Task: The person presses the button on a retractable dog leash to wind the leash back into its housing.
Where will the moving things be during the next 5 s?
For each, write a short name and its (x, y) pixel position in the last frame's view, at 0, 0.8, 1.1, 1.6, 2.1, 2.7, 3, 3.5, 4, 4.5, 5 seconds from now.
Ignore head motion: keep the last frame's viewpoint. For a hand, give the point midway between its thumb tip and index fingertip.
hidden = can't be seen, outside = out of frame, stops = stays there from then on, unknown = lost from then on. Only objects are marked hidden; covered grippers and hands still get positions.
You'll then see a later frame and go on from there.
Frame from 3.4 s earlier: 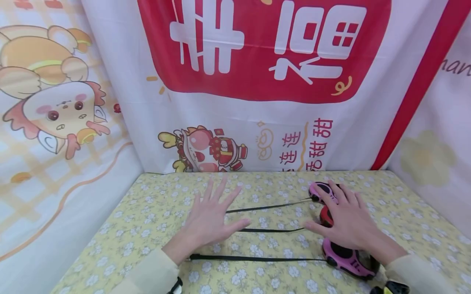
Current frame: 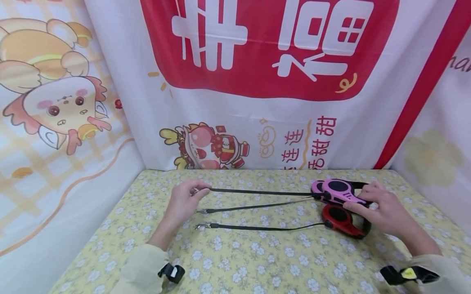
pink retractable dog leash: (341, 192) (340, 190) (340, 190) (337, 190) (335, 190) (333, 192) (332, 192) (330, 193) stops
right hand: (344, 207) (342, 206) (343, 205) (339, 206) (337, 207) (337, 211) (337, 212) (336, 213) stops

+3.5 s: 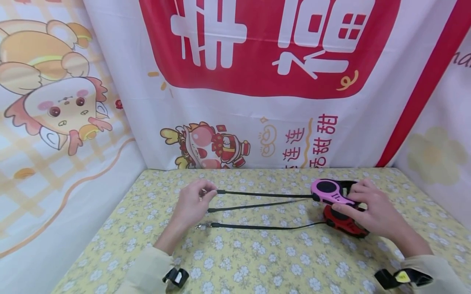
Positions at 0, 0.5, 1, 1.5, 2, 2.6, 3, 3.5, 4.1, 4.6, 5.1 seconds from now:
pink retractable dog leash: (331, 192) (330, 192) (330, 193) (329, 194) (328, 194) (327, 195) (325, 195) (324, 196) stops
left hand: (213, 191) (214, 191) (213, 190) (214, 192) (215, 193) (217, 194) (217, 195) (218, 195) stops
right hand: (337, 212) (337, 213) (333, 212) (335, 213) (333, 213) (333, 213) (328, 213) (326, 212) (324, 211) stops

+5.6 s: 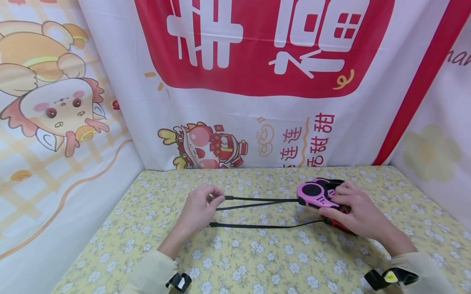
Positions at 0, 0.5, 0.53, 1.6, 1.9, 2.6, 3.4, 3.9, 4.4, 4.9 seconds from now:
pink retractable dog leash: (316, 195) (315, 196) (315, 196) (314, 197) (313, 197) (312, 198) (309, 199) (308, 199) stops
left hand: (221, 197) (222, 198) (222, 198) (225, 200) (226, 201) (227, 201) (229, 202) (231, 203) (233, 204) (235, 206)
right hand: (318, 210) (317, 211) (317, 211) (315, 214) (316, 213) (314, 215) (312, 215) stops

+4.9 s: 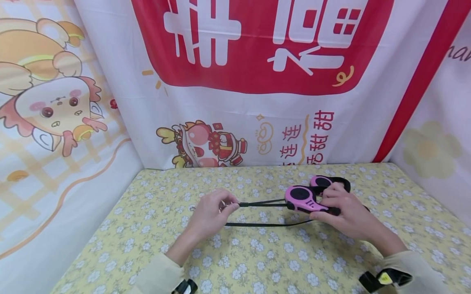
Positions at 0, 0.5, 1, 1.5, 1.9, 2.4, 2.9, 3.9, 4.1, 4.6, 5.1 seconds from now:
pink retractable dog leash: (305, 199) (304, 199) (303, 200) (301, 201) (300, 201) (298, 203) (296, 204) (293, 204) stops
left hand: (235, 205) (237, 206) (238, 207) (239, 209) (241, 211) (242, 212) (242, 212) (245, 214) (246, 214) (248, 217) (249, 217)
right hand: (311, 217) (312, 218) (312, 219) (309, 219) (311, 221) (310, 222) (308, 224) (305, 224) stops

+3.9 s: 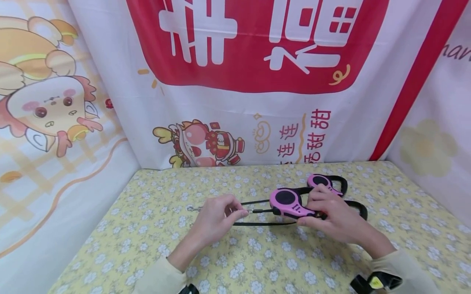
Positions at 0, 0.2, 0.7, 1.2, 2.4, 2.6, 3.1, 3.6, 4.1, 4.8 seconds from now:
pink retractable dog leash: (291, 203) (290, 204) (287, 205) (288, 205) (311, 209) (322, 221) (340, 247) (346, 257) stops
left hand: (242, 213) (243, 214) (246, 217) (246, 217) (260, 215) (269, 223) (289, 235) (296, 248) (267, 225) (220, 213)
right hand: (302, 223) (302, 223) (299, 224) (299, 223) (318, 229) (328, 240) (350, 265) (359, 271) (347, 222) (344, 211)

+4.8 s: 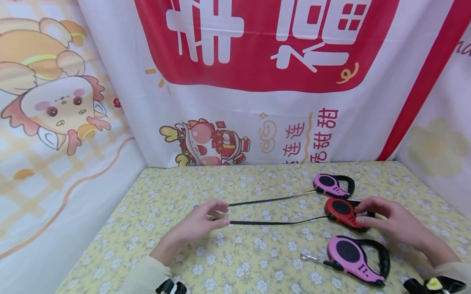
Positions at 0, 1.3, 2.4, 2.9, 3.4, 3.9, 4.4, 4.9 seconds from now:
red retractable dog leash: (345, 213) (348, 208) (352, 173) (348, 172) (342, 174) (337, 176) (334, 177) (331, 180)
left hand: (226, 212) (214, 220) (204, 177) (209, 180) (212, 181) (215, 183) (217, 184) (220, 187)
right hand: (351, 212) (351, 224) (354, 190) (349, 188) (342, 190) (339, 193) (338, 195) (334, 196)

